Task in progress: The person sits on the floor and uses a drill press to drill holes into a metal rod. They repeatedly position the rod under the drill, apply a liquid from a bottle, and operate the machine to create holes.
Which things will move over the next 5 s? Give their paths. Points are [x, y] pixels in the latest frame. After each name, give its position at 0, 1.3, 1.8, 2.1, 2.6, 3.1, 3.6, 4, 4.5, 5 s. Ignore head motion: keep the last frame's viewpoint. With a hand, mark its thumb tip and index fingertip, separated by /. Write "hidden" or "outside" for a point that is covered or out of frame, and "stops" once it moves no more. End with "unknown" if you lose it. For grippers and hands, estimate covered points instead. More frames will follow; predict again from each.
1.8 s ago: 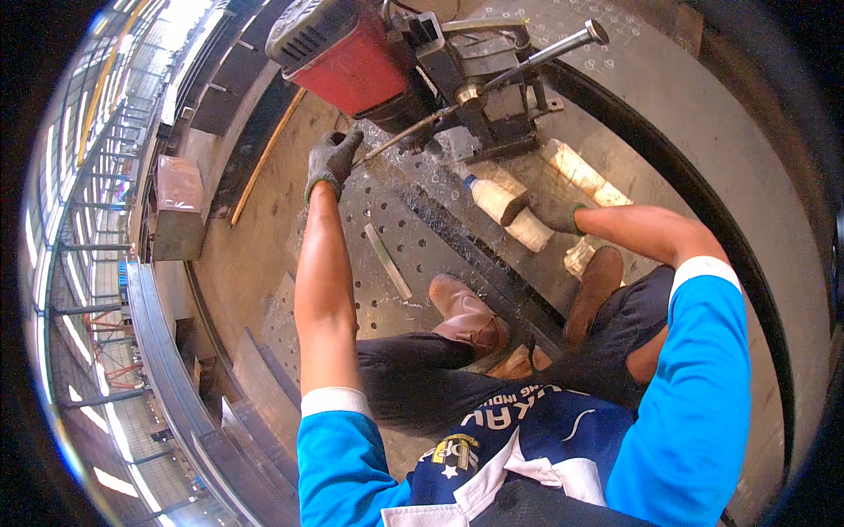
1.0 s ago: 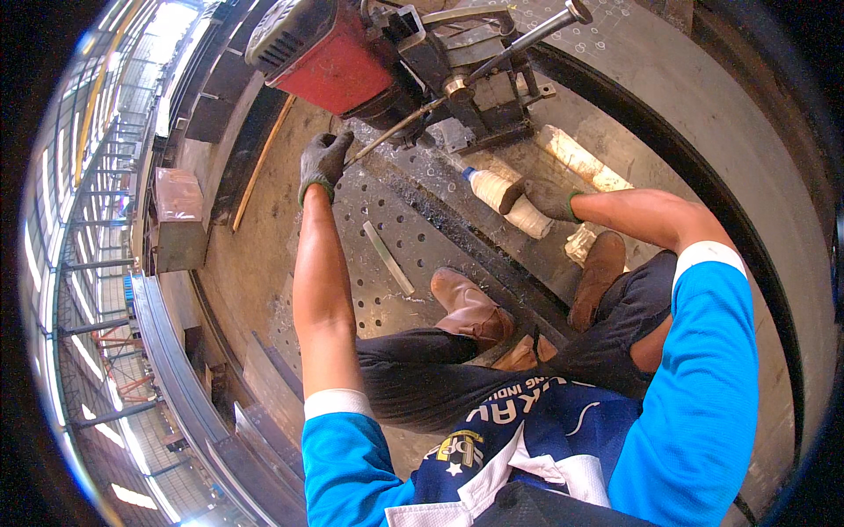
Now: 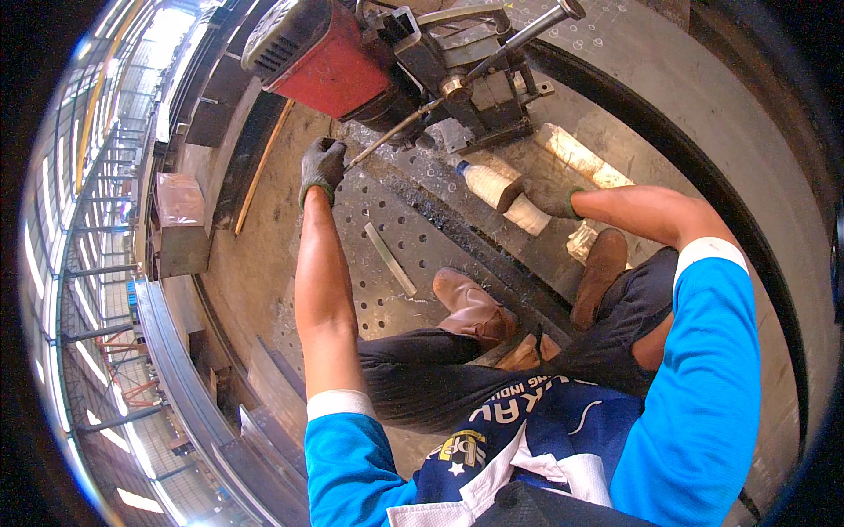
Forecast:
left hand: [342, 141]/[339, 146] [351, 139]/[343, 151] [353, 138]/[344, 148] stops
right hand: [515, 186]/[515, 184] [517, 183]/[511, 196] [527, 183]/[517, 200] [528, 179]/[520, 194] [522, 183]/[512, 205] [518, 182]/[509, 204] [520, 183]/[511, 201] [522, 183]/[511, 202] [521, 184]/[510, 203] [528, 177]/[518, 192]

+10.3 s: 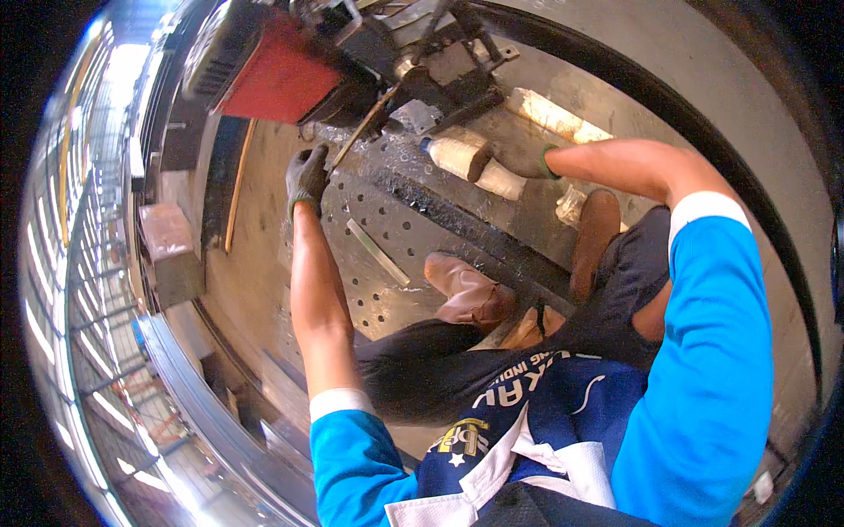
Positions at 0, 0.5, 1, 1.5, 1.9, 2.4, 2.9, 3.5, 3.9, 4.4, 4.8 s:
white plastic bottle with blue cap: [475, 167] [480, 170] [481, 170] [477, 164] [483, 163] [475, 165] [455, 167] [454, 169] [468, 172] [476, 167] [475, 169]
long metal drill press feed lever: [406, 69] [401, 71] [408, 72] [422, 66] [430, 59] stops
right hand: [478, 156]/[471, 176] [475, 155]/[467, 175] [476, 158]/[469, 177] [487, 153]/[481, 172] [488, 157]/[481, 162] [479, 151]/[475, 169] [483, 167]/[470, 168] [488, 171]/[467, 171] [484, 169]/[470, 178] [482, 158]/[471, 167] [483, 155]/[469, 170]

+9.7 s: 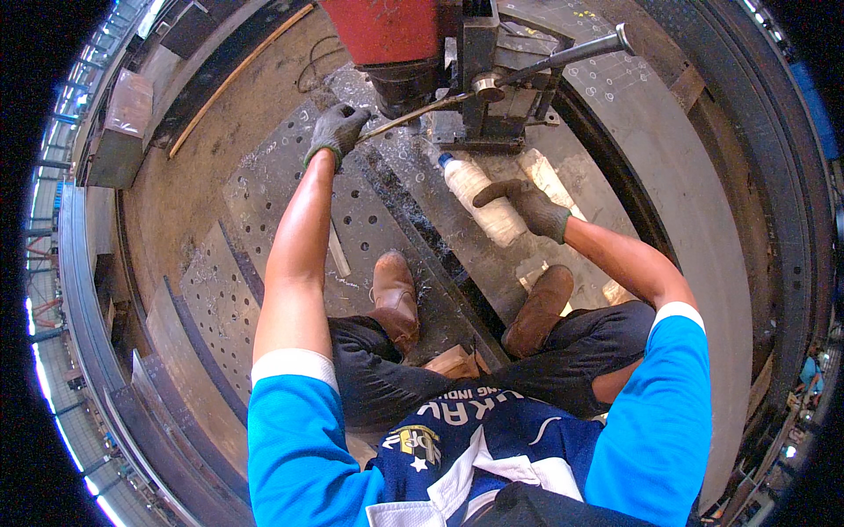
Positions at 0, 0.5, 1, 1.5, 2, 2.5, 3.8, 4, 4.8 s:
right hand: [489, 194]/[477, 198] [488, 202]/[479, 199] [493, 191]/[479, 202] [498, 177]/[477, 203] [496, 183]/[477, 204] [493, 193]/[480, 199] [497, 185]/[481, 204] [492, 197]/[481, 199] [501, 175]/[477, 203]

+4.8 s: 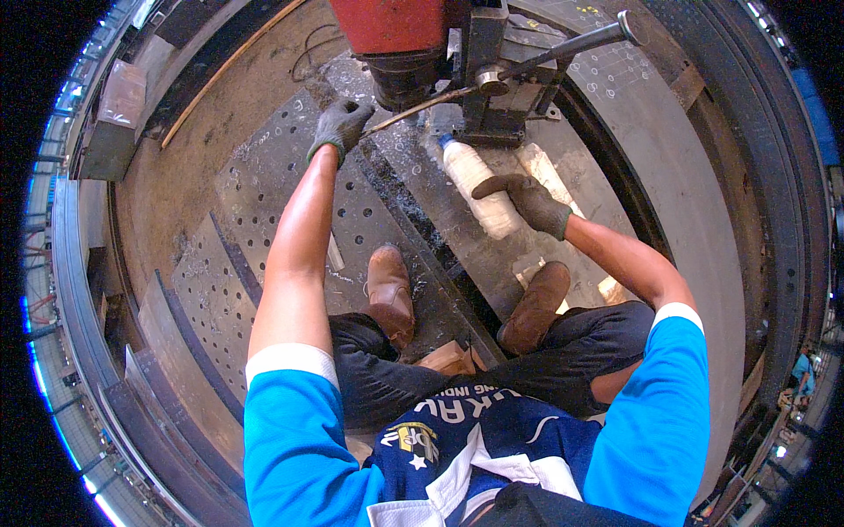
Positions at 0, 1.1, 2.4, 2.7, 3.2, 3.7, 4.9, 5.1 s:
left hand: [372, 106]/[358, 114] [372, 107]/[358, 115] [350, 129]/[336, 120] [341, 104]/[321, 95] [342, 105]/[324, 94] [345, 122]/[328, 110] [365, 151]/[355, 143] [365, 149]/[355, 142]
right hand: [501, 171]/[475, 198] [493, 184]/[477, 198] [490, 186]/[475, 198] [488, 188]/[473, 194] [486, 182]/[474, 186] [485, 182]/[474, 186] [487, 175]/[471, 183] [489, 172]/[472, 187]

